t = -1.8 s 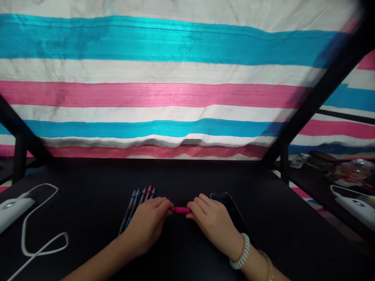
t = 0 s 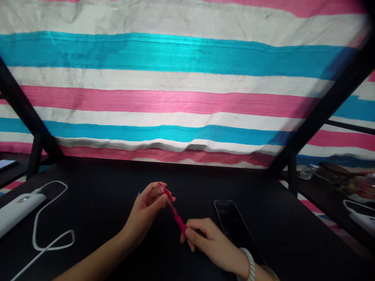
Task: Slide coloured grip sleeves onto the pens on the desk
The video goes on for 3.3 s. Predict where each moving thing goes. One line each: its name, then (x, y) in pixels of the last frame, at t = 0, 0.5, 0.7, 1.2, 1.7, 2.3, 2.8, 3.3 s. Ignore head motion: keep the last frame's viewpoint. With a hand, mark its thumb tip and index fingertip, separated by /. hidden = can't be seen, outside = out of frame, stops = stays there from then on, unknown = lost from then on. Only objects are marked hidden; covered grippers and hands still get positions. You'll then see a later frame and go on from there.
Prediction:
pink pen with pink grip: (175, 213) (167, 215) (165, 215) (166, 214) (162, 211) (160, 215) (152, 223) (152, 218)
left hand: (167, 194)/(165, 185) (164, 192)/(160, 184) (163, 190)/(160, 180) (164, 191)/(161, 179) (164, 187)/(162, 176) (166, 192)/(165, 184) (161, 195)/(165, 189) (160, 192)/(162, 185)
right hand: (183, 226)/(183, 244) (191, 211)/(187, 226) (192, 211)/(188, 224) (192, 210)/(189, 223) (193, 211)/(190, 222) (208, 198)/(206, 202) (243, 236)/(256, 224) (227, 231)/(244, 231)

